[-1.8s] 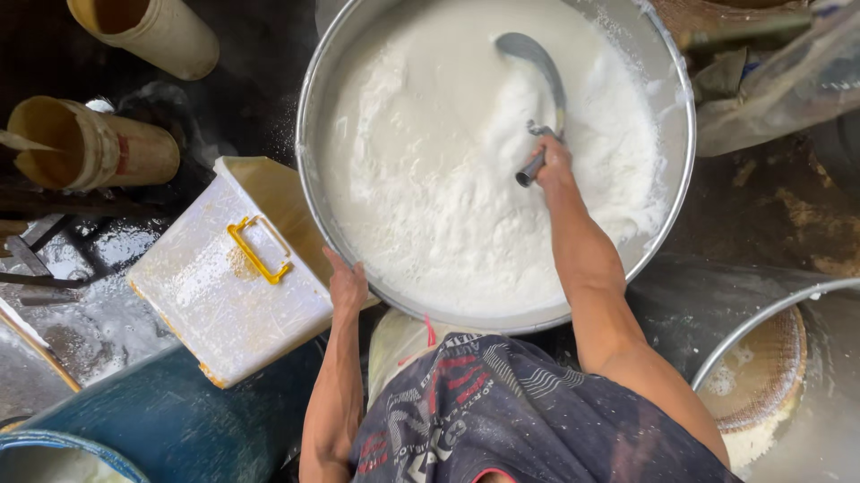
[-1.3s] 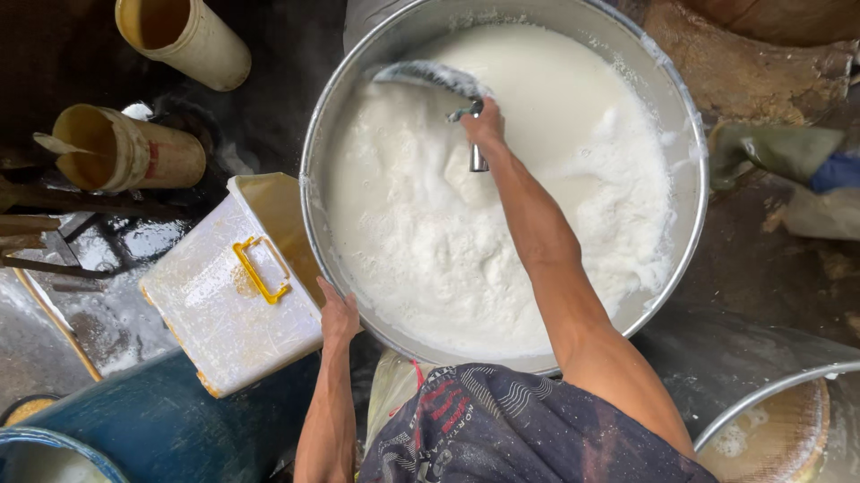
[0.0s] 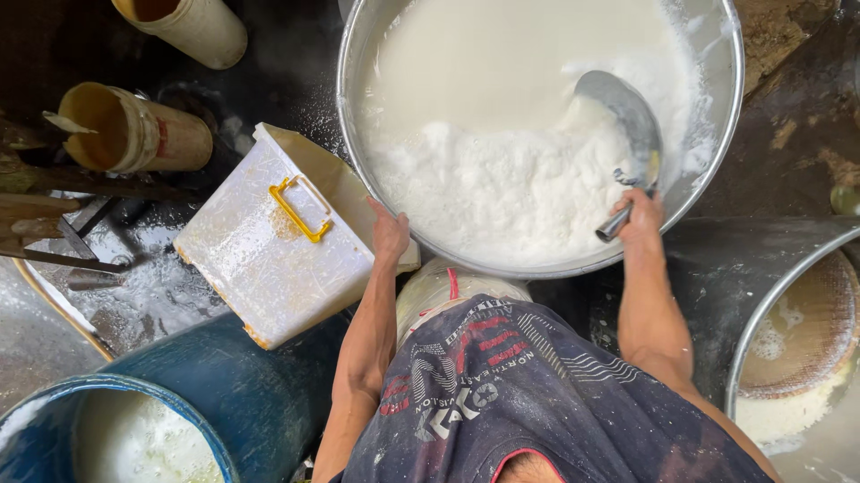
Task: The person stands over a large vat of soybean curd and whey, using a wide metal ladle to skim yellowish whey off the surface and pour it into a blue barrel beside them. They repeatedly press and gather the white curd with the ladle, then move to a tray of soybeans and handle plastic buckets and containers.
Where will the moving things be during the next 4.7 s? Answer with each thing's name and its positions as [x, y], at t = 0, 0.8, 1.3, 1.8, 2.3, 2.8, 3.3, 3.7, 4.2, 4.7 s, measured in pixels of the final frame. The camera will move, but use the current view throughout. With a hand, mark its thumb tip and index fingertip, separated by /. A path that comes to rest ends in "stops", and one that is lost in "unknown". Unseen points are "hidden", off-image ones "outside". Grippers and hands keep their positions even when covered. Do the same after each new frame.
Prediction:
wide metal ladle: [632, 121] outside [491, 67] [598, 117] [598, 109] outside [461, 43] [532, 84] [619, 138] [540, 42]
right hand: [625, 186]/[641, 178] [498, 5]/outside [508, 83]/[517, 58] [611, 142]/[635, 124] [587, 170]/[596, 165] [518, 27]/[528, 18] [479, 58]/[487, 26] [544, 100]/[560, 77] [621, 197]/[644, 185] [537, 101]/[542, 108]

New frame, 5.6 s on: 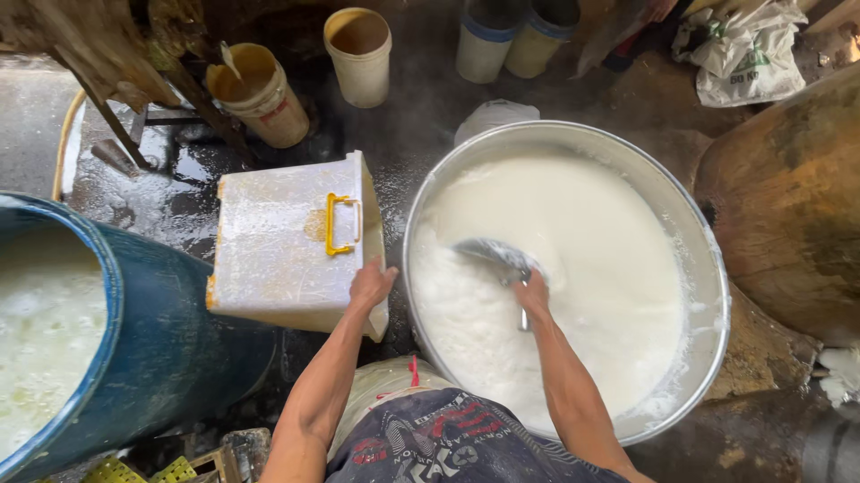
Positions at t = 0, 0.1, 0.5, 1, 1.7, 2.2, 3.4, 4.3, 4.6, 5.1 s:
wide metal ladle: [497, 256] [506, 270] [518, 205] [75, 155] [46, 321] [11, 312] [517, 258] [682, 254] [563, 149] [124, 137]
left hand: [396, 269]/[381, 256] [356, 263]/[337, 244] [69, 343]/[19, 349] [41, 373]/[11, 384] [29, 390]/outside [5, 405]/outside [382, 310]/[373, 288] [194, 263]/[131, 265] outside outside
right hand: [509, 276]/[524, 260] [516, 293]/[532, 274] [517, 259]/[528, 246] [171, 248]/[185, 252] [114, 336]/[125, 337] [111, 305]/[115, 305] [508, 314]/[510, 314] [615, 308]/[638, 302] [535, 194]/[544, 192] [206, 217]/[211, 218]

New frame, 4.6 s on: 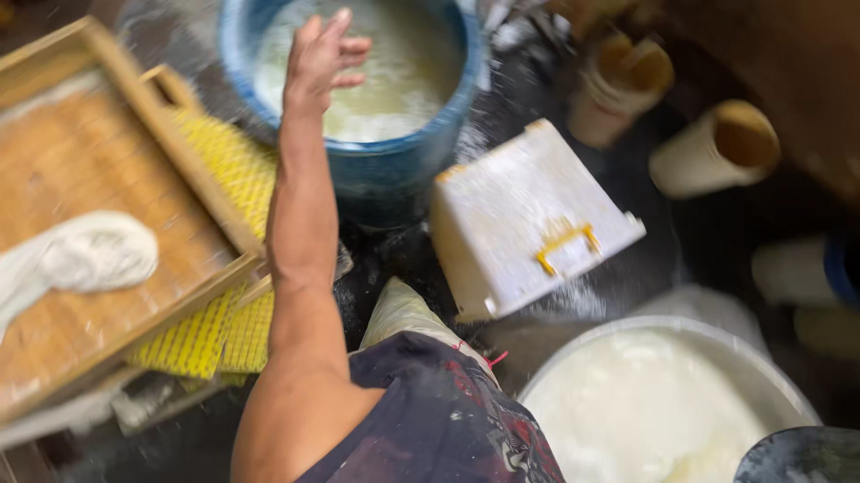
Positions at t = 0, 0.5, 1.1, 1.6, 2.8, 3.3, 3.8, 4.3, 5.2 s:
wide metal ladle: [804, 459] [570, 40] [390, 30] [361, 42] [606, 399] outside outside outside [759, 463]
left hand: [325, 4]/[322, 9] [265, 38]/[231, 20] [342, 97]/[315, 83] [330, 97]/[303, 83] [395, 169]/[381, 148] [524, 302]/[531, 274] [548, 348]/[564, 308] [538, 348]/[557, 310] [524, 328]/[542, 291]
right hand: [721, 440]/[725, 447] [523, 137]/[523, 140] [404, 88]/[411, 90] [387, 101]/[384, 104] [546, 429]/[545, 432] outside outside outside [723, 477]/outside

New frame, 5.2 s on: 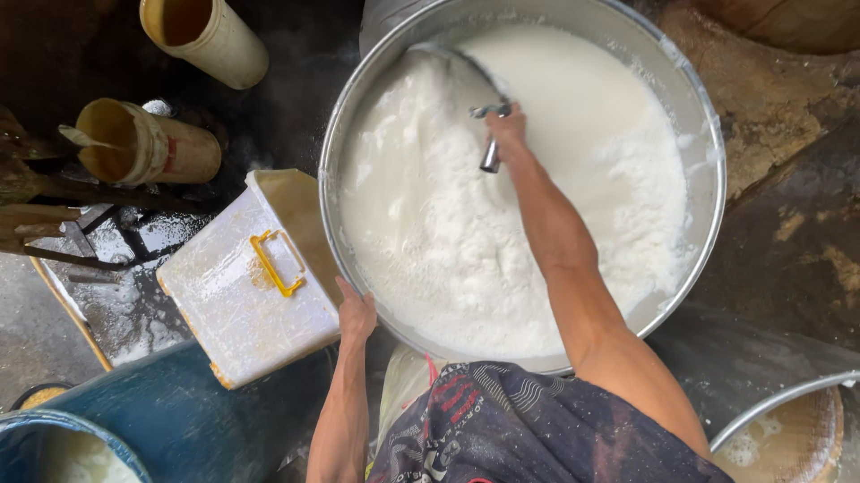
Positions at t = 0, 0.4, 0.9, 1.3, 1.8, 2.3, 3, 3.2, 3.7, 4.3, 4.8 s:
wide metal ladle: [464, 70] [468, 138] [567, 202] [599, 237] [532, 141] [429, 109] [536, 192] [575, 218] [600, 231] [494, 103] [430, 154]
left hand: [370, 293]/[331, 276] [375, 291]/[335, 272] [382, 282]/[342, 259] [383, 283]/[343, 259] [376, 285]/[338, 264] [370, 289]/[331, 272] [380, 280]/[339, 259] [382, 279]/[341, 257] [383, 280]/[343, 257] [375, 284]/[335, 265] [373, 286]/[336, 268]
right hand: [482, 107]/[497, 95] [481, 162]/[504, 117] [580, 224]/[622, 197] [592, 294]/[614, 286] [528, 195]/[532, 201] [450, 132]/[467, 98] [543, 210]/[579, 174] [585, 247]/[626, 220] [588, 289]/[600, 287] [498, 153]/[509, 152] [447, 172]/[463, 124]

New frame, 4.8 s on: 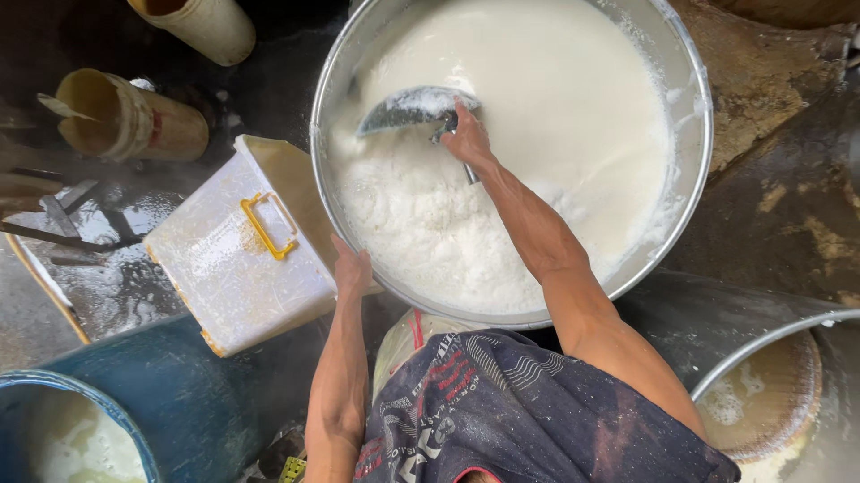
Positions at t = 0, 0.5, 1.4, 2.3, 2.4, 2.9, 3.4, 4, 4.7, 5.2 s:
wide metal ladle: [422, 110] [507, 160] [551, 169] [417, 96] [434, 111] [521, 167] [581, 216] [523, 118] [403, 102] [451, 172]
left hand: [366, 249]/[327, 232] [375, 240]/[336, 220] [375, 242]/[336, 221] [363, 250]/[324, 234] [365, 248]/[326, 230] [374, 241]/[332, 220] [376, 242]/[336, 218] [373, 243]/[333, 224] [376, 243]/[338, 228] [280, 272]/[257, 268]
right hand: [438, 128]/[454, 78] [516, 185]/[545, 140] [536, 224]/[539, 230] [437, 115]/[460, 69] [446, 132]/[468, 85] [531, 192]/[564, 155] [574, 272]/[604, 257] [514, 171]/[519, 179] [433, 126]/[435, 97] [473, 187]/[477, 160]

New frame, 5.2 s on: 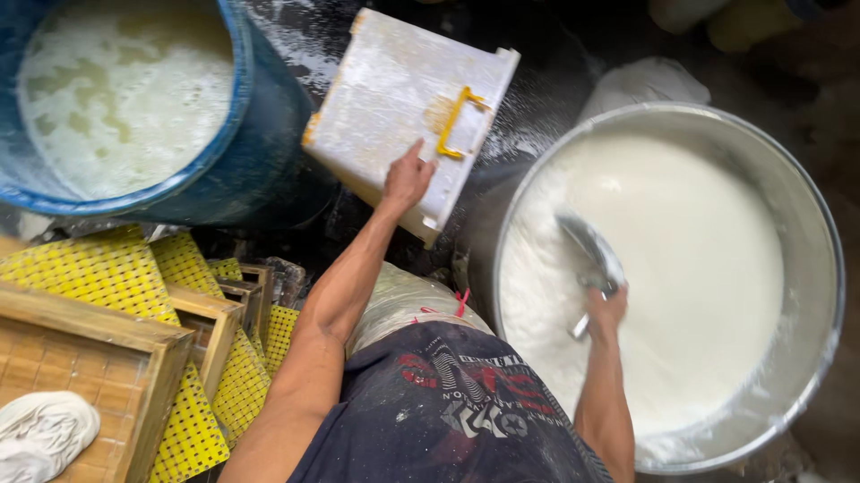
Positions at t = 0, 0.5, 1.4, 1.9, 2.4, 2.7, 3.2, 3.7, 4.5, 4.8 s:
wide metal ladle: [591, 255] [655, 150] [151, 54] [157, 107] [211, 47] [344, 63] [551, 217] [663, 285] [690, 365] [725, 425]
left hand: [434, 162]/[418, 136] [162, 131]/[125, 118] [176, 155]/[143, 151] [151, 149]/[101, 149] [136, 150]/[98, 150] [186, 145]/[155, 130] [424, 222]/[426, 194] [474, 262]/[475, 232] [494, 238]/[489, 203] [481, 242]/[478, 198]
right hand: [593, 282]/[614, 271] [635, 232]/[654, 212] [208, 67]/[214, 51] [225, 135]/[226, 137] [296, 105]/[302, 112] [398, 148]/[400, 161] [527, 287]/[525, 293] [604, 301]/[605, 306] [630, 364]/[627, 364] [666, 438]/[690, 459]

